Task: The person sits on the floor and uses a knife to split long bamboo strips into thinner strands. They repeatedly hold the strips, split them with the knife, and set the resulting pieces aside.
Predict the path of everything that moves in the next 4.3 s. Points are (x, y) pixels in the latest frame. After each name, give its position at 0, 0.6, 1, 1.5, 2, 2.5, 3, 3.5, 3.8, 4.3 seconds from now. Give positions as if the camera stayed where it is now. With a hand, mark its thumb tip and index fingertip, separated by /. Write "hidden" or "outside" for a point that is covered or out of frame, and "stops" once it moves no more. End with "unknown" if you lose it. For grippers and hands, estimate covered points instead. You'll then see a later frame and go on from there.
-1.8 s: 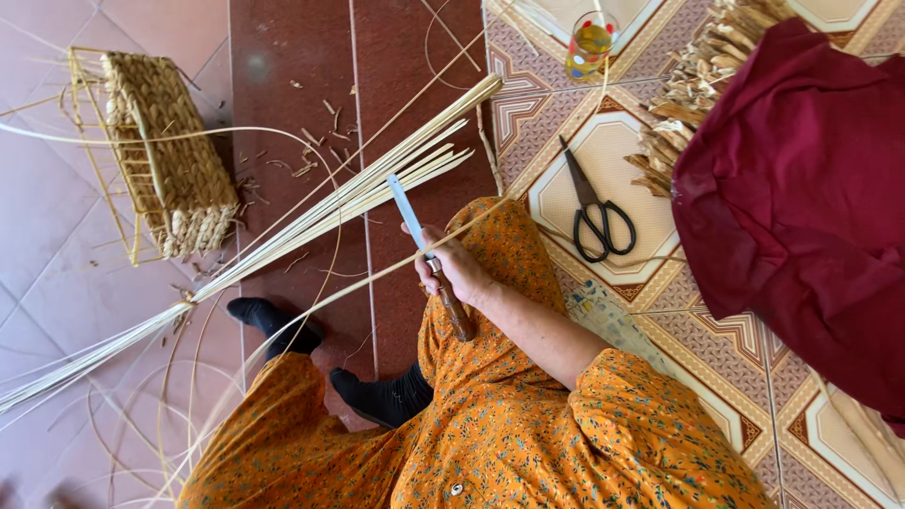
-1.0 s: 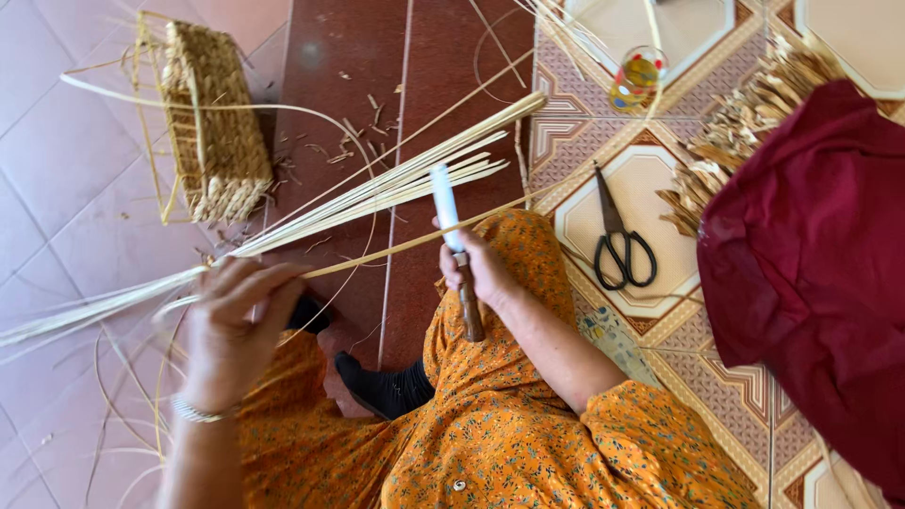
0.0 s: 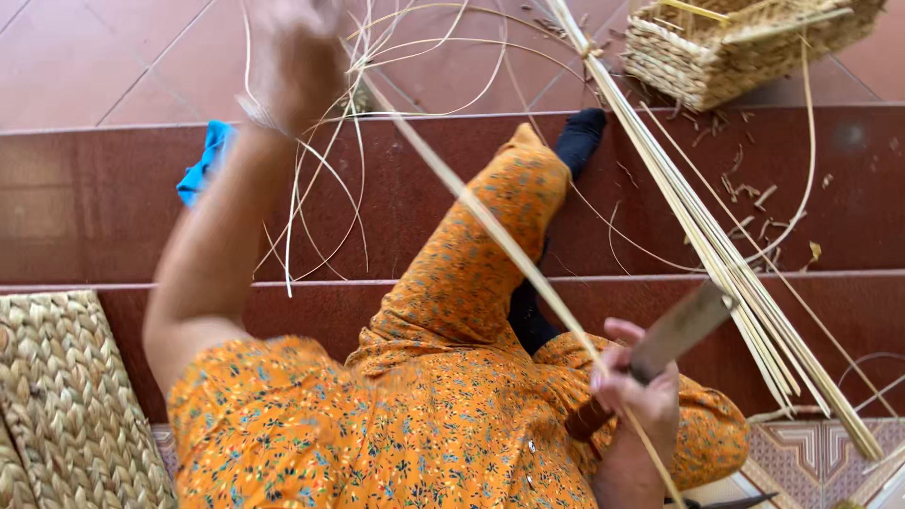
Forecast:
knife with wooden handle: (651, 358) (609, 256) (682, 296) (682, 331) (669, 339) (682, 350) (672, 340) (755, 339) (811, 356) (779, 307)
long thin bamboo strip: (481, 219) (494, 163) (127, 136) (391, 123) (368, 161) hidden hidden hidden hidden hidden
long curved bamboo strip: (803, 205) (803, 205) (803, 205) (803, 205) (803, 205) (803, 205) (677, 272) (598, 285) (611, 265) (645, 253)
left hand: (328, 39)/outside (441, 115)/(444, 109) (185, 78)/(198, 79) (363, 138)/(368, 129) (395, 164)/(404, 163) (620, 176)/(617, 171) (633, 276)/(633, 267) (516, 202)/(504, 198) (335, 29)/(321, 16) (582, 171)/(594, 151)
right hand: (606, 380)/(611, 322) (605, 236)/(587, 220) (696, 269)/(677, 258) (706, 308)/(678, 296) (719, 324)/(674, 302) (730, 352)/(709, 317) (708, 324)/(684, 304) (800, 336)/(790, 300) (858, 350)/(856, 321) (805, 287)/(793, 269)

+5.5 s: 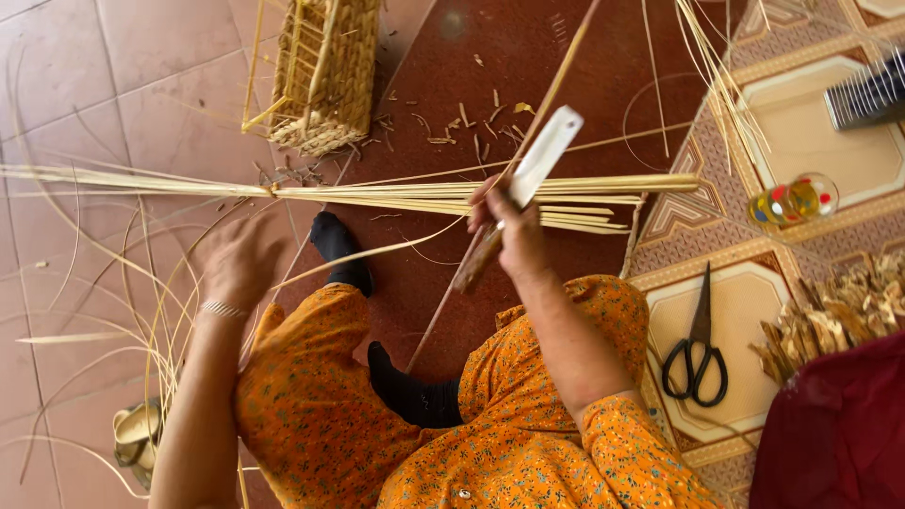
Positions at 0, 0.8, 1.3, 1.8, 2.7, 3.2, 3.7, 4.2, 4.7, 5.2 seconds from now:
knife with wooden handle: (518, 198) (510, 218) (560, 194) (487, 254) (489, 267) stops
long curved bamboo strip: (396, 247) (319, 280) (324, 284) (314, 251) (316, 260) stops
left hand: (285, 242)/(271, 214) (447, 232)/(452, 220) (432, 218)/(456, 220) (442, 238)/(444, 230) (447, 247)/(443, 247) (448, 247)/(438, 247) (449, 248)/(437, 251) (447, 248)/(440, 253) (449, 251)/(443, 254) (451, 250)/(436, 252)
right hand: (490, 186)/(479, 198) (497, 216)/(467, 197) (530, 179)/(529, 179) (504, 240)/(461, 210) (510, 256)/(455, 235) stops

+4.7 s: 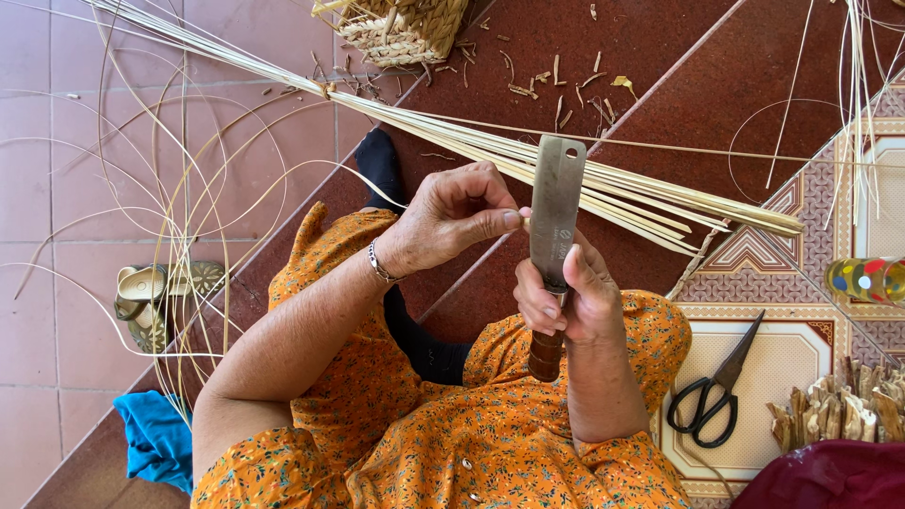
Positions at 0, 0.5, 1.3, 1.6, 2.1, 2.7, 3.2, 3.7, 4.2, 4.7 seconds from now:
knife with wooden handle: (553, 254) (551, 254) (539, 255) (535, 251) (544, 248) (539, 252) (537, 248) (546, 240) (542, 245) (535, 234)
long curved bamboo strip: (379, 191) (382, 190) (380, 197) (377, 200) (369, 197) (372, 203) (372, 206) (371, 211) stops
right hand: (578, 251)/(527, 212) (578, 252)/(528, 211) (569, 254)/(524, 216) (561, 246)/(519, 216) (570, 237)/(519, 208) (567, 232)/(514, 213) (563, 233)/(521, 214) (574, 229)/(525, 208) (570, 225)/(517, 220) (560, 223)/(526, 213)

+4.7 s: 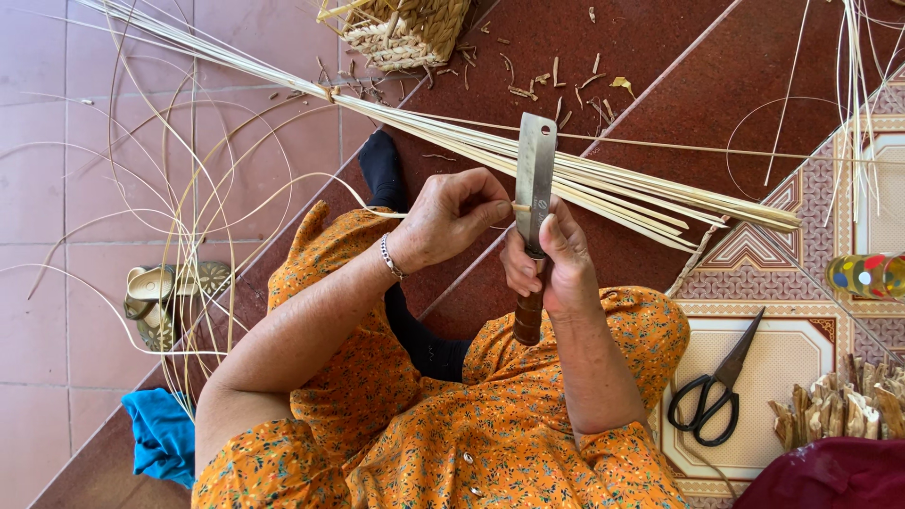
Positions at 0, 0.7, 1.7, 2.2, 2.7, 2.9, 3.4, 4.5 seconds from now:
knife with wooden handle: (532, 229) (538, 231) (570, 232) (554, 315) (564, 460) (575, 455) (686, 285) (559, 284)
long curved bamboo strip: (375, 212) (391, 190) (376, 203) (410, 207) (390, 279) (398, 272) (520, 323) (518, 265)
left hand: (509, 208)/(501, 204) (511, 217)/(507, 219) (498, 214)/(492, 206) (488, 305)/(498, 299) (472, 437)/(483, 417) (466, 426)/(492, 412) (506, 325)/(487, 298) (509, 270)/(464, 259)
right hand: (556, 218)/(523, 208) (557, 221)/(533, 222) (593, 222)/(539, 195) (590, 336)/(514, 306) (593, 455)/(524, 457) (610, 458)/(533, 454) (698, 312)/(629, 266) (585, 299)/(516, 254)

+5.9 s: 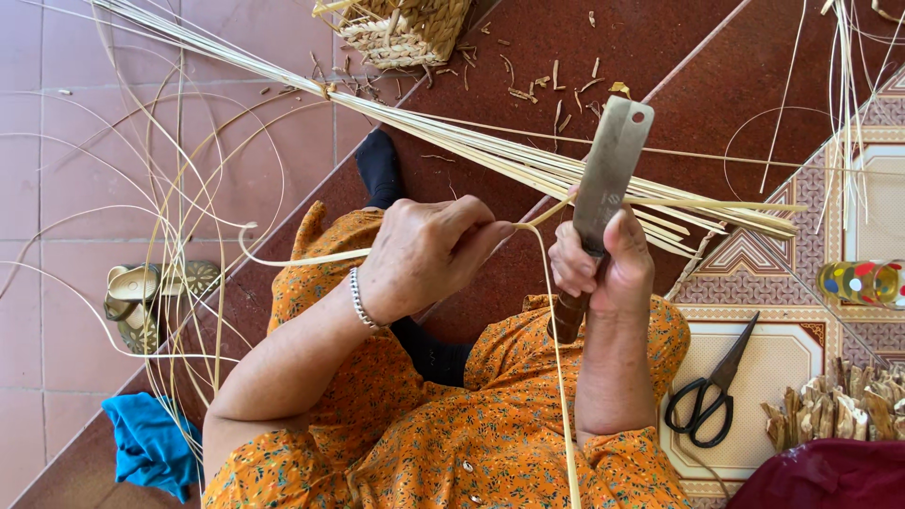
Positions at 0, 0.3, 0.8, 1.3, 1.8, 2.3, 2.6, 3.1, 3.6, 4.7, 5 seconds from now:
knife with wooden handle: (597, 215) (591, 201) (596, 185) (608, 176) (543, 191) (523, 203) (527, 191) (535, 184) (537, 179) (537, 218) (530, 304)
long curved bamboo strip: (518, 226) (516, 217) (485, 191) (475, 177) (493, 163) (497, 170) (492, 161) (474, 161) (466, 160) (513, 180) (509, 315)
left hand: (509, 231)/(481, 233) (507, 227)/(453, 223) (476, 197)/(453, 189) (463, 184)/(445, 176) (480, 162)/(461, 162) (492, 172)/(464, 169) (483, 170)/(473, 167) (468, 163)/(446, 167) (460, 164)/(435, 169) (503, 185)/(490, 181) (490, 319)/(466, 311)
right hand: (625, 221)/(572, 190) (619, 199)/(569, 178) (625, 164)/(587, 164) (638, 153)/(601, 147) (561, 189)/(518, 167) (541, 181)/(498, 173) (544, 161)/(501, 158) (543, 145)/(516, 152) (546, 143)/(520, 146) (567, 202)/(511, 185) (562, 350)/(501, 324)

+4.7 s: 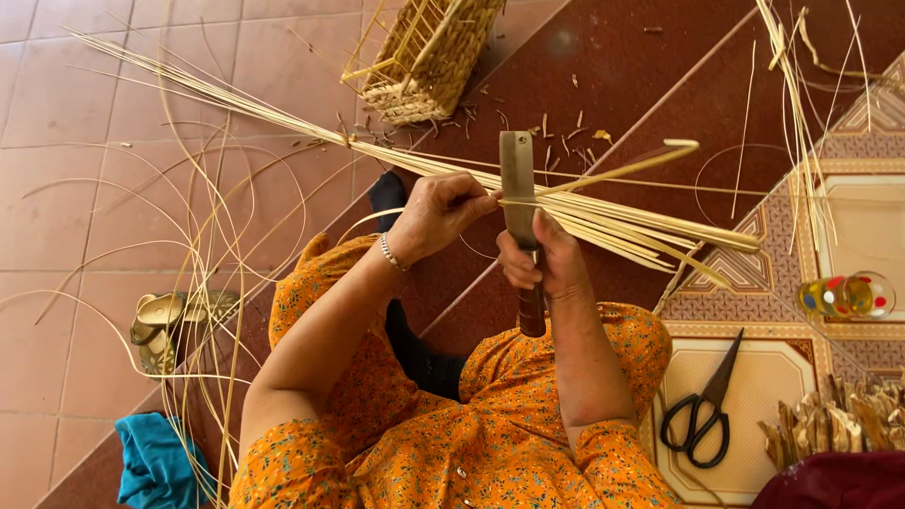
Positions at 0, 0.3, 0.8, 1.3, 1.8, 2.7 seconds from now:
knife with wooden handle: (523, 230) (511, 290) (504, 423) (619, 351) (552, 369) (572, 234)
long curved bamboo strip: (502, 199) (492, 296) (450, 385) (523, 352) (507, 350) (496, 276)
left hand: (494, 204)/(483, 202) (474, 294)/(453, 288) (450, 391)/(435, 333) (510, 350)/(447, 357) (492, 346)/(444, 315) (487, 276)/(438, 277)
right hand: (547, 215)/(500, 203) (539, 329)/(487, 309) (554, 432)/(469, 406) (626, 382)/(551, 340) (581, 386)/(522, 348) (595, 247)/(540, 224)

